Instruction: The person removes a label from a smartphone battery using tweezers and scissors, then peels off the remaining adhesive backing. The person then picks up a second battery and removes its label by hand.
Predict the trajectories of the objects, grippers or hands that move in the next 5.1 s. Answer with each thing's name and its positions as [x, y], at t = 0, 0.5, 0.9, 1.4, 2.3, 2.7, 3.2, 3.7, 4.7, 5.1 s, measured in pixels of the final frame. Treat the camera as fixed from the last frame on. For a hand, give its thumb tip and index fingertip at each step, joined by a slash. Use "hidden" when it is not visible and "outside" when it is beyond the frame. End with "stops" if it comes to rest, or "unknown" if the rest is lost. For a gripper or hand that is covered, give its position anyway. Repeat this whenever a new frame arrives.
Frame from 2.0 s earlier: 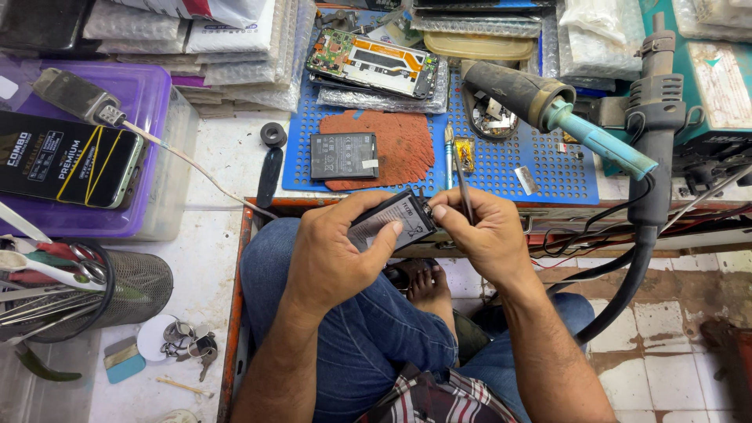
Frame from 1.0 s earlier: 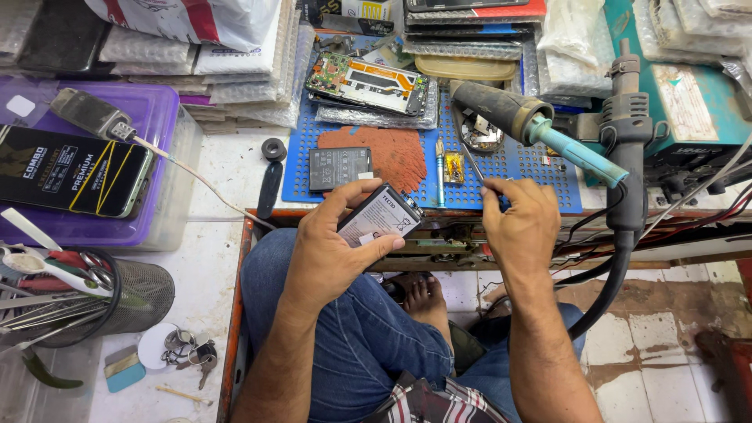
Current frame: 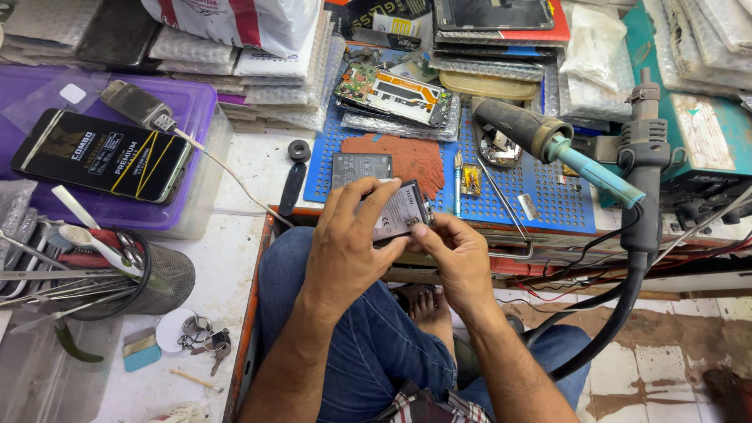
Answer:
silver-labelled Tecno battery: [392, 214] [392, 217] [394, 217] [386, 211] [396, 187] [389, 211] [389, 209] [391, 213] [381, 206] [392, 214]
small steel scissors: hidden hidden hidden hidden hidden [110, 152] [511, 308] [494, 305] [469, 300] [452, 262]
left hand: [410, 237]/[398, 178] [407, 245]/[407, 186] [403, 243]/[403, 185] [395, 237]/[391, 177] [414, 216]/[394, 168] [403, 231]/[390, 177] [403, 232]/[384, 173] [406, 236]/[390, 177] [399, 229]/[376, 169] [405, 239]/[390, 177]
right hand: [419, 227]/[416, 223] [436, 205]/[430, 203] [439, 208]/[430, 212] [477, 203]/[458, 196] [165, 242]/[154, 241] [132, 115]/[127, 112] [550, 285]/[519, 296] outside [482, 344]/[461, 311] [455, 299]/[455, 274]

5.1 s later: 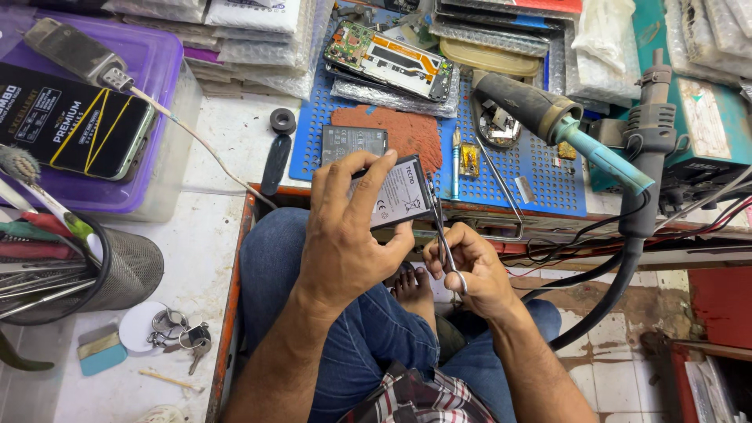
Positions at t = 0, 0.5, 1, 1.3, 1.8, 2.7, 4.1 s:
left hand: [403, 221]/[392, 154] [405, 224]/[398, 158] [404, 224]/[400, 158] [404, 222]/[397, 157] [402, 219]/[392, 154] [397, 216]/[387, 150] [407, 236]/[414, 220]
right hand: [450, 282]/[446, 256] [442, 275]/[445, 252] [438, 273]/[443, 251] [436, 270]/[443, 250] [447, 274]/[445, 252] [461, 271]/[452, 253] [477, 303]/[459, 271]

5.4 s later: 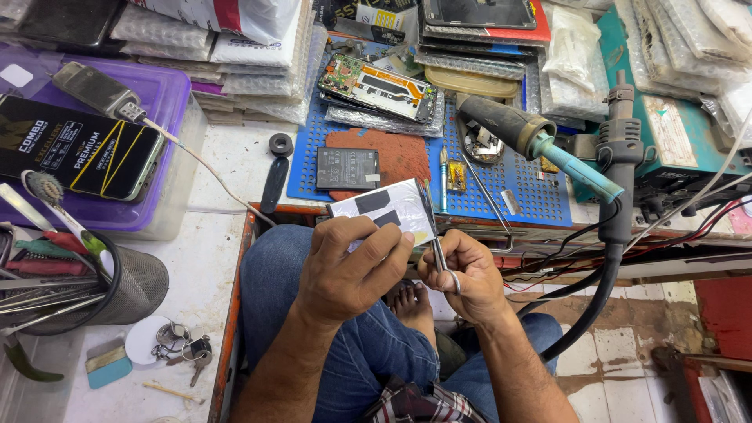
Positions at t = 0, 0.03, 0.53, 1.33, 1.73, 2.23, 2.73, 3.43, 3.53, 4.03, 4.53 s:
silver-labelled Tecno battery: [383, 220] [383, 219] [377, 181] [343, 183] [391, 223] [374, 201] [381, 198] [388, 212] [389, 213] [413, 224] [356, 226]
small steel scissors: [438, 247] [437, 247] [435, 208] [406, 184] [314, 204] [196, 230] [206, 253] stops
left hand: [404, 255]/[409, 241] [405, 254]/[409, 240] [394, 206]/[399, 193] [354, 189]/[326, 166] [404, 235]/[366, 195] [379, 206]/[339, 169] [385, 203]/[359, 168] [391, 212]/[387, 192] [392, 212]/[387, 191] [415, 230]/[409, 206] [358, 231]/[345, 200]
right hand: [445, 278]/[442, 261] [445, 277]/[442, 261] [456, 227]/[427, 229] [407, 208]/[415, 203] [226, 262]/[238, 246] [199, 268]/[199, 247] [344, 291]/[344, 277] [414, 362]/[415, 352] [428, 368]/[428, 357] [457, 322]/[459, 310] [449, 324]/[450, 310]

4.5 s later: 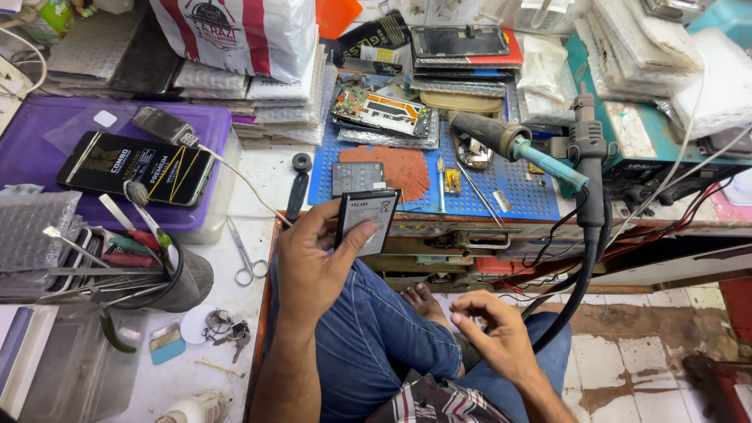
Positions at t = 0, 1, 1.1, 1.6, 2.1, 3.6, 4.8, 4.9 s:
silver-labelled Tecno battery: [365, 223] [373, 227] [363, 221] [364, 227] [325, 269] [339, 283] [398, 262] [401, 264]
left hand: [368, 227]/[356, 203] [377, 228]/[364, 207] [369, 228]/[355, 207] [368, 230]/[355, 212] [325, 287]/[301, 256] [343, 290]/[327, 266] [417, 261]/[410, 233] [419, 263]/[412, 235]
right hand: [456, 318]/[457, 305] [458, 375]/[458, 361] [455, 391]/[455, 375] [437, 401]/[436, 387] [420, 371]/[418, 356] [266, 296]/[244, 300] [440, 268]/[435, 258] [436, 270]/[435, 260]

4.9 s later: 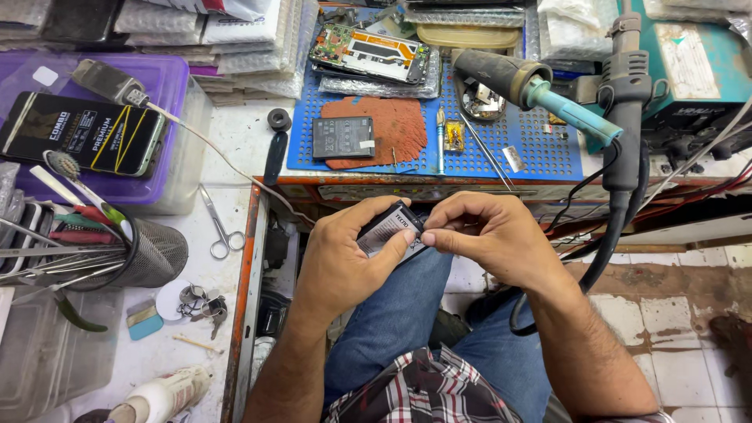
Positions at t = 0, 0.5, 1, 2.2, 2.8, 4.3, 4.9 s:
silver-labelled Tecno battery: [389, 234] [398, 228] [402, 231] [410, 240] [405, 237] [336, 174] [227, 141]
left hand: [408, 234]/[401, 201] [412, 225]/[401, 201] [418, 228]/[402, 207] [421, 237]/[405, 217] [415, 231]/[399, 214] [333, 257]/[279, 227] [331, 259]/[288, 257]
right hand: [431, 240]/[430, 228] [433, 229]/[457, 183] [431, 226]/[433, 199] [469, 210]/[444, 195] [447, 216]/[433, 209] [360, 197]/[359, 186] [246, 151]/[254, 136]

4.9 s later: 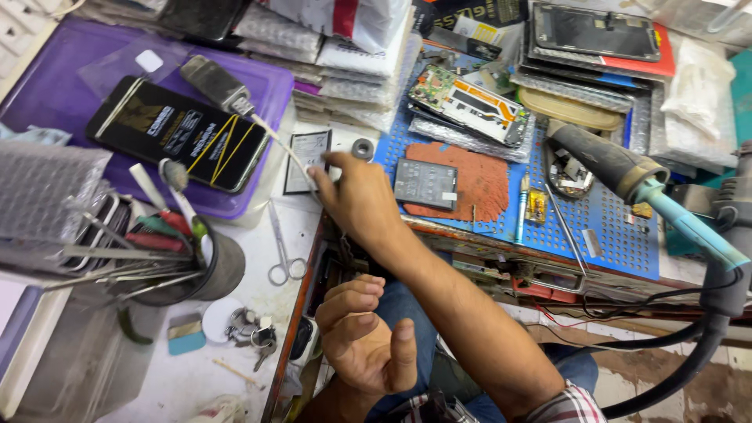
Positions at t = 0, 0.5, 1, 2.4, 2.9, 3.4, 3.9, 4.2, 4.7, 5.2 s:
black phone battery: [425, 184] [425, 184] [445, 198] [457, 207] [454, 211] [445, 217] [450, 215] [450, 218] [458, 225] [466, 224]
small white sticker: [449, 196] [449, 196] [468, 207] [488, 221] [485, 225] hidden hidden hidden hidden hidden
left hand: [405, 319]/[371, 314] [438, 232]/[437, 167] [450, 227]/[454, 165] [462, 233]/[462, 173] [459, 239]/[461, 175] [457, 243]/[466, 179] [459, 248]/[464, 180] [460, 249]/[467, 184] [467, 252]/[475, 188] [471, 251]/[488, 193]
right hand: [318, 172]/[328, 158] [474, 289]/[477, 275] [496, 231]/[501, 215] [499, 219]/[494, 224] [499, 222]/[496, 214] [476, 213]/[491, 196] [489, 213]/[493, 195] [487, 224]/[488, 209] [493, 217]/[495, 206] [496, 216]/[500, 208]

